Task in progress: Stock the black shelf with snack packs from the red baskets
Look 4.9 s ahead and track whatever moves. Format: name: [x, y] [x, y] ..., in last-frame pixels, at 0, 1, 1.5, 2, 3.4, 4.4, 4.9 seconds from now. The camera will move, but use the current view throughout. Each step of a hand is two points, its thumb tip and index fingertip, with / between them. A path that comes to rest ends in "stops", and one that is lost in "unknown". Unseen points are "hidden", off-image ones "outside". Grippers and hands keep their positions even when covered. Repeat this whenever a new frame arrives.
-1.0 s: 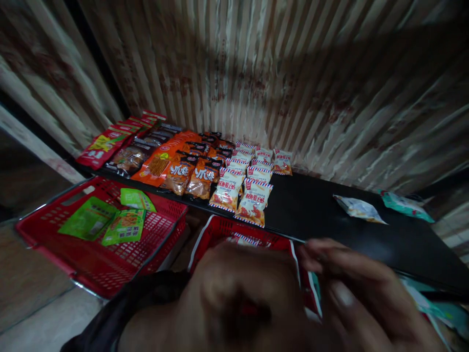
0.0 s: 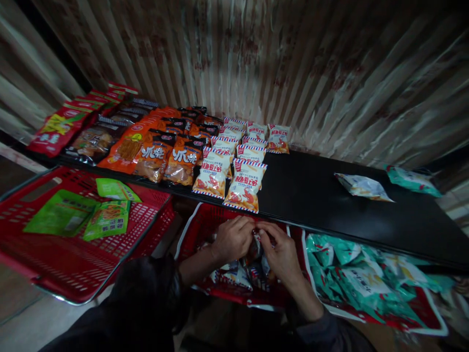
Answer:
white and orange shrimp snack pack: hidden hidden hidden [267, 242] [290, 228] [274, 235] [287, 221]
left hand: [249, 231]/[254, 229] [242, 228]/[238, 223] [248, 232]/[244, 227] unknown
right hand: [262, 230]/[254, 225] [269, 243]/[267, 235] [266, 251]/[259, 230] [271, 245]/[266, 218] [316, 211]/[304, 217] [291, 218]/[283, 212] [316, 203]/[310, 206]

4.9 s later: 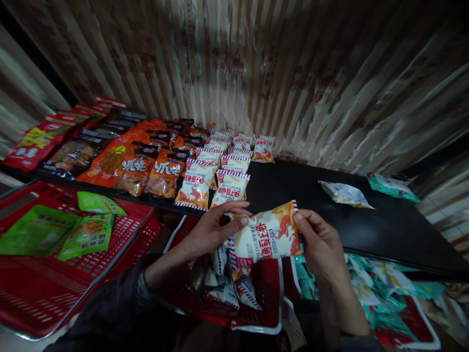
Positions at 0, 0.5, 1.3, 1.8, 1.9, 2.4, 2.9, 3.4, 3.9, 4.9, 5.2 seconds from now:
white and orange shrimp snack pack: [265, 235] [252, 215] [265, 225] [265, 230] [266, 229] [277, 226] [277, 226] [257, 201] [259, 202] [262, 201] [268, 200]
left hand: [249, 221]/[250, 206] [236, 205]/[236, 196] [262, 226]/[262, 214] [265, 236]/[262, 221] [264, 238]/[261, 220] [268, 241]/[261, 219] [265, 237]/[267, 225] [250, 213]/[252, 205] [256, 219]/[257, 203] [253, 214]/[252, 213] [254, 219]/[253, 212]
right hand: [293, 215]/[290, 218] [286, 223]/[284, 226] [277, 217]/[274, 213] [278, 215]/[275, 214] [279, 214]/[278, 214] [292, 208]/[293, 211] unknown

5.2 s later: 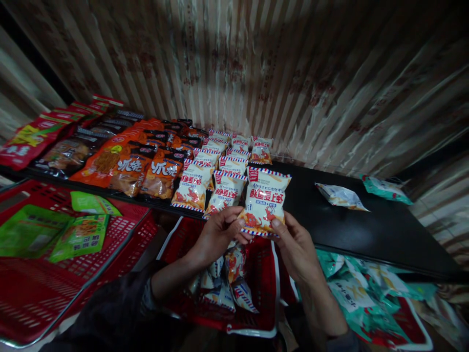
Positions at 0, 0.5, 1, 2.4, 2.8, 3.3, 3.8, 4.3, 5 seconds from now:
white and orange shrimp snack pack: [265, 202] [270, 213] [242, 211] [260, 231] [271, 231] [274, 227] [258, 200] [252, 204] [232, 213]
left hand: [250, 221]/[250, 214] [260, 245]/[253, 205] [244, 226]/[245, 208] [248, 249]/[255, 223] [255, 249]/[259, 225] [254, 242]/[262, 223] [243, 224]/[244, 198] [238, 212]/[239, 192] [218, 191]/[220, 205]
right hand: [272, 219]/[268, 208] [271, 239]/[282, 213] [243, 260]/[238, 240] [278, 213]/[277, 212] [292, 210]/[292, 212] [294, 206]/[295, 209] [280, 213]/[272, 205] [265, 222]/[264, 207] [257, 229]/[258, 210]

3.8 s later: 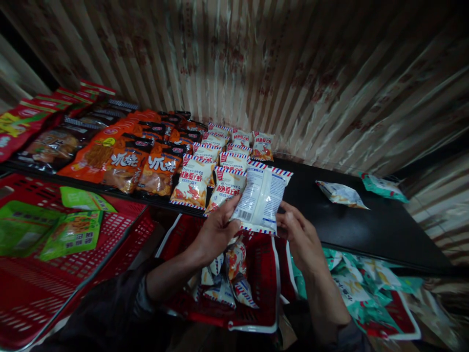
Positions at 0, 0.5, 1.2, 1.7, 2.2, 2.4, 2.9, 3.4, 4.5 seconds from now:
white and orange shrimp snack pack: [262, 198] [256, 202] [236, 212] [242, 219] [253, 214] [263, 216] [277, 211] [273, 209] [255, 213]
left hand: [247, 223]/[247, 195] [244, 211]/[243, 190] [223, 189]/[224, 203] [227, 193]/[226, 209] [232, 197]/[239, 203] [238, 210]/[242, 202] [255, 224]/[258, 213] [251, 229]/[250, 220] [253, 220]/[252, 208]
right hand: [285, 211]/[275, 203] [269, 221]/[268, 205] [261, 227]/[262, 208] [254, 240]/[255, 218] [247, 254]/[268, 209] [260, 246]/[280, 206] [287, 229]/[280, 205] [277, 219]/[273, 204] [256, 229]/[253, 217]

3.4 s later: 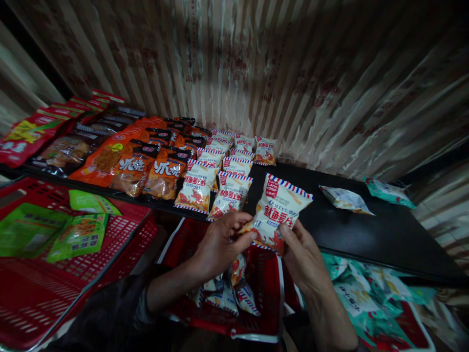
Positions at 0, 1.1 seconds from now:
white and orange shrimp snack pack: [276, 214] [258, 218]
left hand: [255, 234]/[253, 225] [257, 225]/[255, 213]
right hand: [280, 224]/[276, 209] [260, 234]/[256, 222]

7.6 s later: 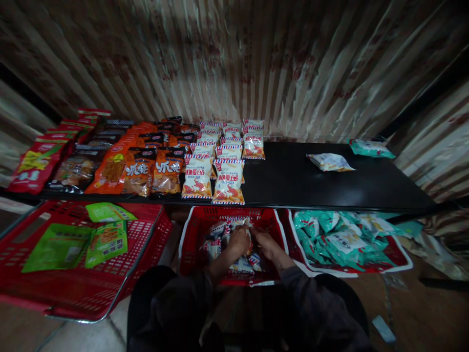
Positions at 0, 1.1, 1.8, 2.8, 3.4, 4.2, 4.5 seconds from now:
white and orange shrimp snack pack: [246, 231] [266, 212] [266, 213] [243, 196] [239, 198] [243, 186] [243, 186]
left hand: [247, 238]/[251, 229] [249, 211]/[250, 204] [253, 210]/[257, 198] [236, 182]/[236, 177] [222, 176]/[226, 179] [239, 184]/[241, 179] [240, 183]/[240, 179]
right hand: [247, 226]/[247, 224] [288, 204]/[286, 197] [282, 192]/[280, 197] [252, 209]/[246, 193] [248, 212]/[243, 198] [249, 209]/[249, 189] [249, 208]/[250, 186]

